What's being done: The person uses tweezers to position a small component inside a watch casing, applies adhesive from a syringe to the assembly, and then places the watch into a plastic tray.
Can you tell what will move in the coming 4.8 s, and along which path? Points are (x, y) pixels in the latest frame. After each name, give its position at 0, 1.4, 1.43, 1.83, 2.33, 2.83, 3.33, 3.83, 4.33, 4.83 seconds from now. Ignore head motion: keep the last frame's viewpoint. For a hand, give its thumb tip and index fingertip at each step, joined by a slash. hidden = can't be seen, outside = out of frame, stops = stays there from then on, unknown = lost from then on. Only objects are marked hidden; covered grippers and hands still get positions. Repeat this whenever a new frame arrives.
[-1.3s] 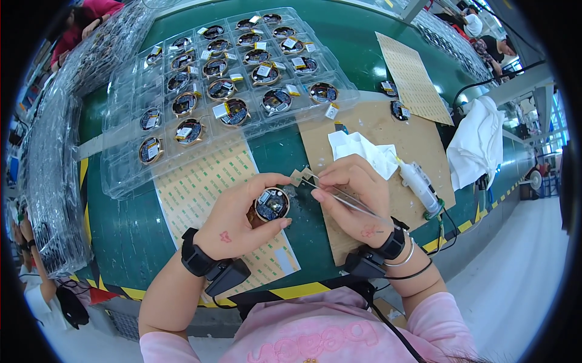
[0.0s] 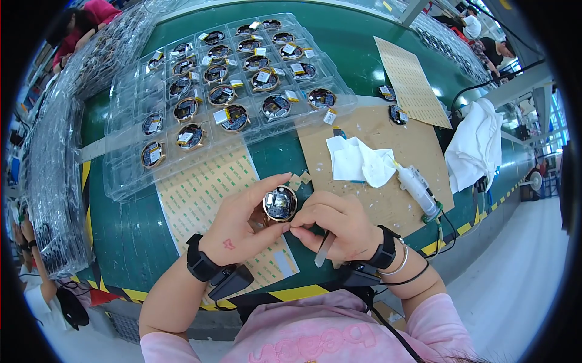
round gold watch casing: (279, 203) (281, 191) (281, 191) (285, 198) (287, 205) (287, 210) stops
metal tweezers: (325, 248) (325, 225) (325, 226) (334, 232) (335, 227) (342, 220) (332, 225) (329, 227) (324, 229) (319, 216)
left hand: (282, 228)/(287, 174) (276, 209)/(279, 163) (276, 210)/(281, 165) (276, 212)/(289, 175) (275, 214)/(293, 182) (276, 220)/(294, 189) (276, 216)/(294, 190) (273, 218)/(294, 190) stops
right hand: (299, 230)/(298, 224) (303, 218)/(308, 208) (304, 217)/(308, 207) (308, 209)/(308, 201) (307, 209)/(306, 201) (306, 213)/(308, 205) (305, 215)/(305, 206) (304, 213)/(305, 205) (305, 214)/(302, 205) (308, 210)/(302, 202)

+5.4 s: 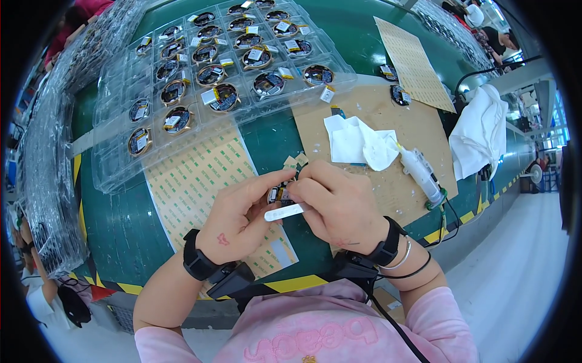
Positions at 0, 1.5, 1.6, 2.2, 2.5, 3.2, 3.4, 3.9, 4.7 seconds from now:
round gold watch casing: (280, 193) (285, 209) (281, 206) (282, 207) (282, 210) (277, 209) (280, 211) (281, 216) (283, 188)
metal tweezers: (289, 211) (320, 177) (322, 178) (314, 186) (312, 188) (312, 178) (311, 181) (300, 199) (309, 169)
left hand: (267, 210)/(289, 174) (286, 235)/(297, 176) (288, 231)/(292, 169) (277, 222)/(296, 176) (287, 234)/(294, 181) (289, 234)/(296, 180) (287, 233)/(296, 182) (292, 234)/(298, 193) (287, 214)/(289, 168)
right hand: (304, 199)/(297, 192) (292, 209)/(296, 194) (291, 211)/(295, 194) (292, 220)/(287, 188) (292, 219)/(286, 186) (296, 214)/(284, 190) (292, 217)/(283, 193) (283, 222)/(282, 195) (293, 189)/(296, 169)

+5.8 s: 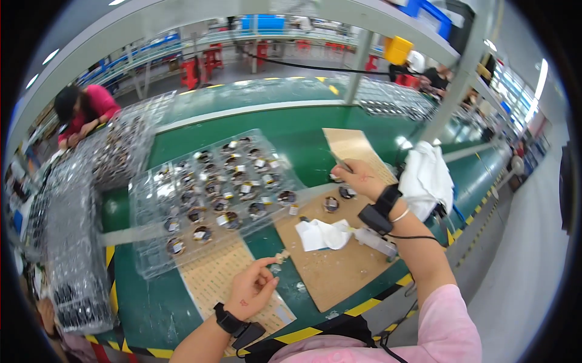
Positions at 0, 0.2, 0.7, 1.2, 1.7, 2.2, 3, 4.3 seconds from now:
metal tweezers: (346, 167) (308, 149) (179, 164) (165, 163) (171, 149) (277, 251) (287, 272) (312, 267)
round gold watch casing: (164, 177) (164, 177) (164, 177) (170, 173) (167, 170) (250, 259) (267, 291) (264, 275)
left hand: (274, 281)/(273, 260) (278, 276)/(278, 258) (273, 266)/(272, 252) (274, 267)/(275, 256) (268, 262)/(265, 247) (232, 245)/(259, 234) (248, 254)/(300, 280) (280, 285)/(271, 261)
right hand: (335, 171)/(335, 174) (299, 160)/(300, 164) (178, 173)/(178, 171) (174, 167)/(171, 163) (174, 161)/(175, 157) (265, 258)/(257, 249) (279, 283)/(274, 274) (292, 277)/(293, 267)

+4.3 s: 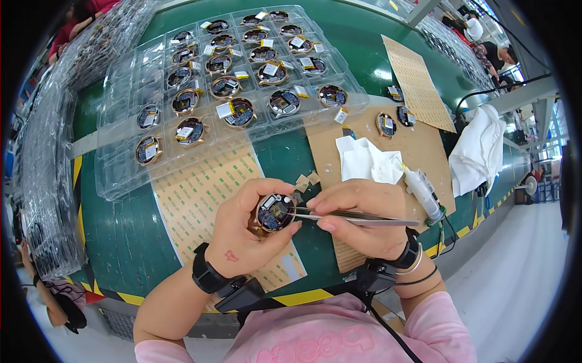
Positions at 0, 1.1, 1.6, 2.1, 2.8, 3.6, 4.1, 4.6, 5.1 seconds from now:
metal tweezers: (355, 218) (343, 191) (340, 196) (357, 222) (353, 209) (353, 193) (367, 177) (356, 184) (317, 202)
round gold watch casing: (275, 212) (278, 221) (281, 224) (278, 219) (281, 220) (293, 223) (262, 195) (167, 208) (171, 211)
left hand: (293, 229)/(288, 189) (294, 235)/(296, 199) (297, 243)/(302, 205) (290, 234)/(299, 197) (294, 235)/(303, 199) (303, 240)/(315, 201) (284, 213)/(276, 172) (189, 215)/(169, 187) (108, 191)/(97, 170)
right hand: (319, 225)/(325, 210) (319, 194)/(318, 198) (321, 201)/(320, 204) (320, 235)/(323, 220) (319, 221)/(321, 213) (329, 200)/(332, 205) (363, 171)/(351, 175) (340, 176)/(334, 180) (288, 230)/(269, 231)

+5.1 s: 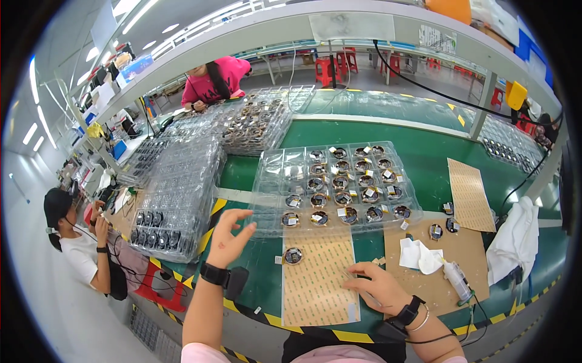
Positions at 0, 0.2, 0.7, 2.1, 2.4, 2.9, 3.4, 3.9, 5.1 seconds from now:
metal tweezers: (380, 269) (370, 271) (347, 277) stops
round gold watch casing: hidden hidden hidden hidden (223, 129) (272, 145) (341, 237) (385, 293) (392, 294)
adhesive syringe dispenser: (457, 281) (457, 281) (457, 281) (457, 281) (457, 281) (457, 281) (457, 281) (456, 276) (466, 292)
left hand: (254, 228)/(250, 213) (245, 207)/(245, 197) (250, 167)/(252, 158) (225, 132)/(220, 136) (225, 130)/(219, 133) (274, 162)/(273, 133) (334, 258)/(344, 219) (374, 305)/(388, 284) (439, 261)/(432, 267)
right hand: (358, 288)/(347, 283) (356, 288)/(344, 283) (361, 281)/(351, 276) (393, 268)/(383, 268) (391, 268)/(381, 268) (389, 265)/(380, 266) (440, 286)/(434, 285) (454, 292)/(465, 272) (463, 307)/(478, 284)

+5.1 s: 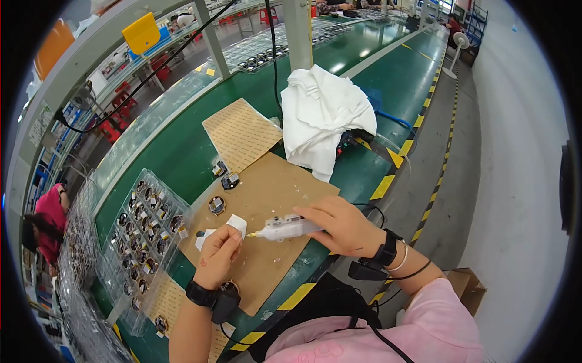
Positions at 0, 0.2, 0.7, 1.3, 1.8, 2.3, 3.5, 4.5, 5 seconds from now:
adhesive syringe dispenser: (291, 227) (323, 191) (326, 168) (298, 210) (267, 263) (265, 220) (238, 280) hidden hidden
left hand: (234, 231)/(237, 241) (225, 218)/(228, 229) (254, 206)/(249, 205) (245, 251)/(246, 235) (258, 269)/(264, 258) (241, 298)/(220, 275) (236, 305)/(224, 278) unknown
right hand: (315, 233)/(296, 209) (335, 209)/(329, 180) (333, 184)/(338, 160) (314, 226)/(306, 196) (283, 295)/(268, 274) (275, 215)/(256, 195) (234, 301)/(221, 281) unknown

